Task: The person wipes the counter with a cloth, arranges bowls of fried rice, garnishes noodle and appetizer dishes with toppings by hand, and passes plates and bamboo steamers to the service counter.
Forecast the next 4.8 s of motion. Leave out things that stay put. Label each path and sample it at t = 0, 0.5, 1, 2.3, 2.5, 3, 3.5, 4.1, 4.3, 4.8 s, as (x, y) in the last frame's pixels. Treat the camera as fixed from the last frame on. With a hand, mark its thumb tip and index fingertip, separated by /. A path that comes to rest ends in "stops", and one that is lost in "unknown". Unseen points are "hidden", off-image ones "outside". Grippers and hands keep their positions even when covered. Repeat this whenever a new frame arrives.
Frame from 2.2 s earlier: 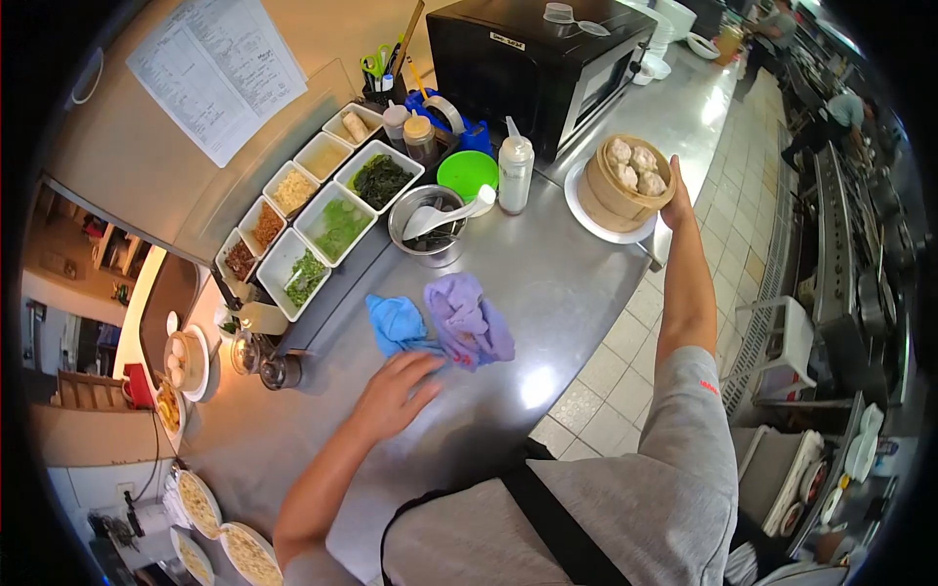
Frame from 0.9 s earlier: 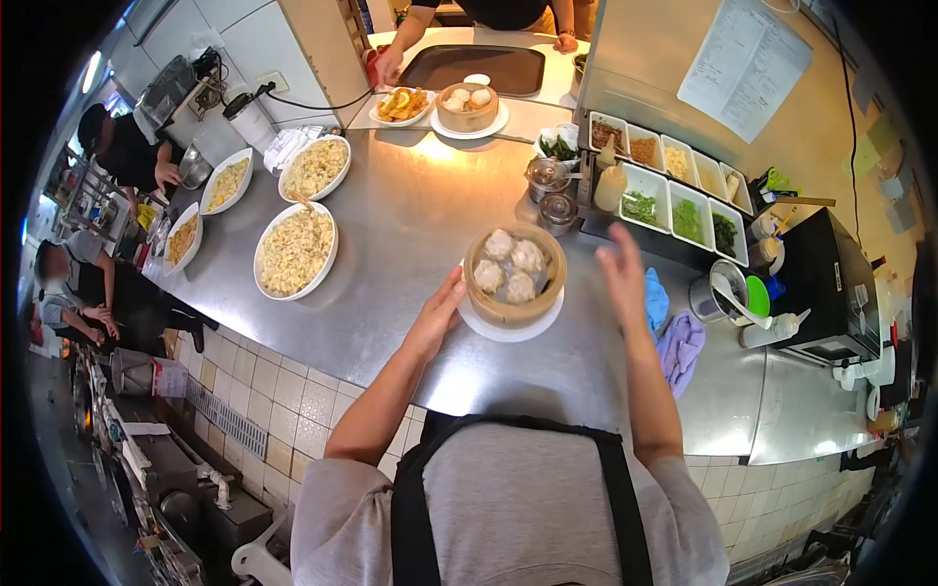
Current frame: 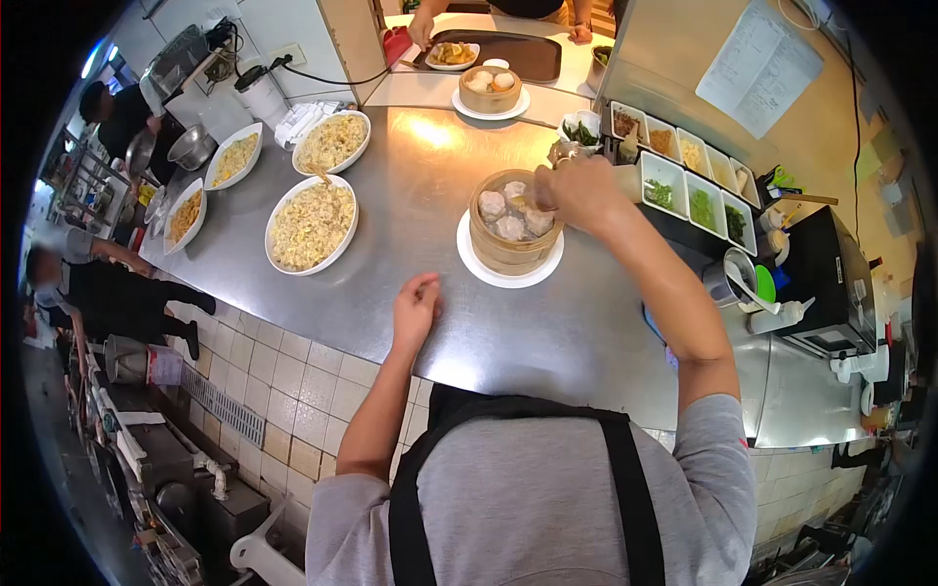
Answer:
bamboo steamer of dumplings: (514, 209) (515, 210) (402, 226) (512, 211) (514, 212) (517, 208) (516, 195) (471, 104) (468, 94) (449, 77)
bamboo steamer of dumplings: (511, 255) (511, 255) (511, 255) (511, 255) (511, 255) (511, 255) (473, 228) (440, 129) (450, 116) (449, 108)
round white plate: (510, 275) (510, 275) (510, 275) (510, 275) (510, 275) (510, 275) (479, 244) (448, 147) (451, 136) (448, 125)
squeeze bottle of yellowish sauce: (610, 185) (607, 225) (599, 238) (641, 137) (639, 148) (634, 174) stops
square white plate of fried noodles: (185, 217) (185, 217) (185, 217) (185, 217) (185, 217) (185, 217) (185, 217) (179, 217) (184, 214) (196, 264)
left hand: (437, 285)/(438, 280) (488, 215)/(487, 214) (368, 237)/(374, 231) (475, 218)/(477, 202) (478, 214)/(481, 198) (486, 205)/(488, 196) (278, 209)/(284, 200) (193, 225)/(204, 231) (193, 225)/(197, 223) (199, 295)/(202, 292)
right hand: (559, 205)/(552, 179) (569, 235)/(582, 201) (567, 251)/(569, 226) (619, 134)/(652, 128) (618, 147)/(649, 141) (638, 192)/(660, 178) (540, 241)/(540, 240) (479, 150)/(480, 152) (474, 132)/(479, 135) (480, 171)/(478, 168)

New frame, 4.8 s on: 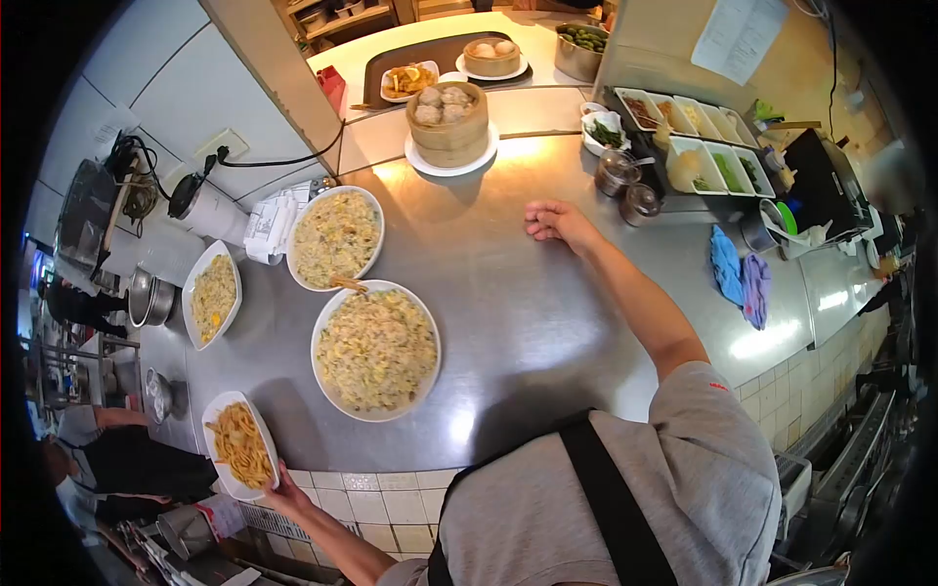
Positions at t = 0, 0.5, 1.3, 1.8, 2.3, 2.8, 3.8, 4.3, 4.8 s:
square white plate of fried noodles: (240, 445) (411, 465) (655, 322) (649, 320) (649, 315) (665, 312) (663, 321) (676, 324) (678, 319)
blue cloth: (725, 265) (725, 265) (720, 272) (620, 242) (668, 257) (690, 265) (713, 294) (727, 301) (740, 298)
left hand: (265, 476)/(262, 467) (437, 542)/(408, 516) (591, 314)/(583, 316) (592, 277)/(591, 279) (587, 279)/(585, 282) (604, 308)/(599, 299) (611, 283)/(601, 266) (621, 319)/(600, 300) (618, 302)/(608, 286)
right hand: (539, 213)/(530, 209) (674, 277)/(669, 269) (721, 258)/(720, 252) (627, 245)/(622, 241) (676, 269)/(673, 266) (699, 278)/(691, 271) (709, 267)/(699, 265) (740, 275)/(732, 270) (771, 284)/(770, 283)

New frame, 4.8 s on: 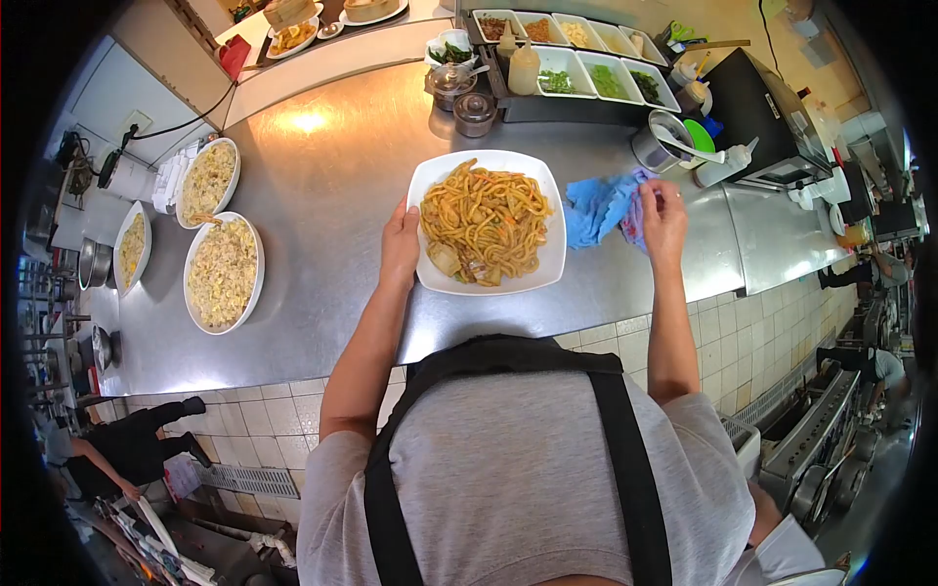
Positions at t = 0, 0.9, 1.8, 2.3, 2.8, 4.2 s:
square white plate of fried noodles: (485, 223) (480, 225) (487, 218) (485, 218) (474, 217) (475, 242)
blue cloth: (598, 207) (564, 206) (581, 251) (580, 274) (570, 274) (515, 177)
left hand: (415, 208)/(415, 194) (412, 194)/(416, 183) (413, 211)/(404, 194) (410, 206)/(404, 191) (405, 188)/(403, 172) (426, 185)/(432, 178)
right hand: (638, 187)/(640, 187) (540, 186)/(538, 180) (539, 274)/(547, 274) (619, 245)/(612, 227) (574, 289)/(575, 273) (488, 158)/(476, 165)

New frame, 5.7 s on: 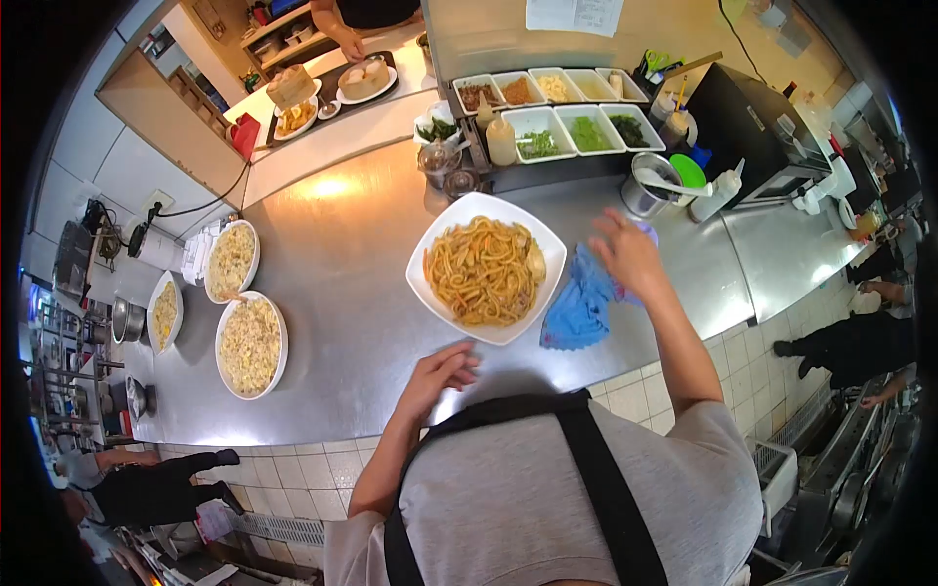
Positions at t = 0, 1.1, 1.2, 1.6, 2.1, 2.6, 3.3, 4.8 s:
small metal spoon: (528, 142) (528, 142) (528, 139) (548, 155) (520, 236) (544, 158) hidden hidden
left hand: (462, 356)/(470, 347) (369, 362)/(370, 354) (369, 362)/(371, 354) (370, 361)/(373, 354) (353, 357)/(356, 350) (354, 331)/(358, 325) (352, 330)/(355, 325) (425, 301)/(429, 294)
right hand: (595, 240)/(599, 222) (558, 147)/(551, 148) (559, 144)/(554, 144) (568, 150)/(561, 149) (546, 236)/(543, 232) (575, 170)/(570, 164) (485, 104)/(474, 101) (487, 252)/(486, 245)

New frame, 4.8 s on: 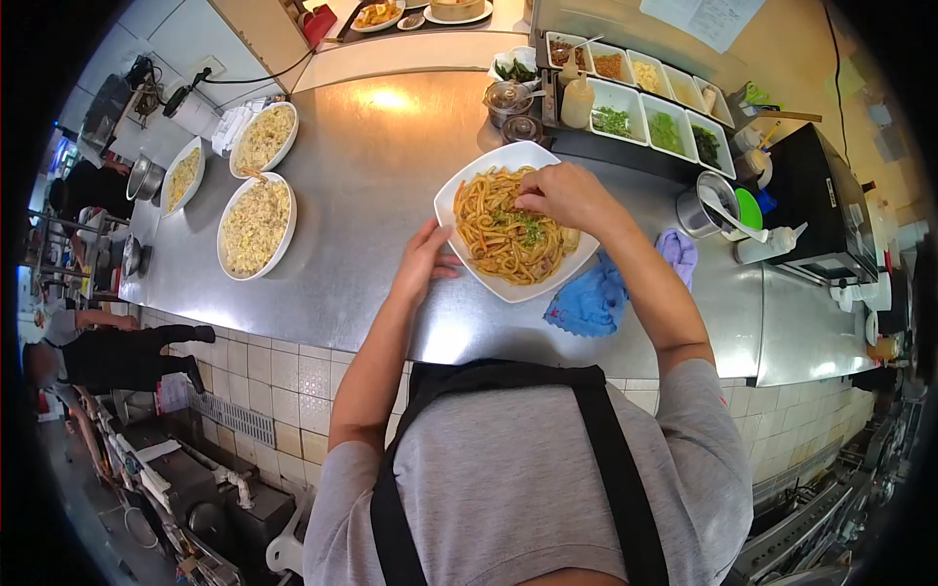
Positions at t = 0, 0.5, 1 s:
square white plate of fried noodles: (516, 223) (455, 200) (384, 78)
blue cloth: (588, 299) (588, 299) (604, 284)
left hand: (446, 231)/(453, 226) (394, 223)/(403, 213) (354, 100)/(356, 95)
right hand: (528, 202)/(529, 195) (591, 226)/(591, 209) (594, 277)/(598, 263)

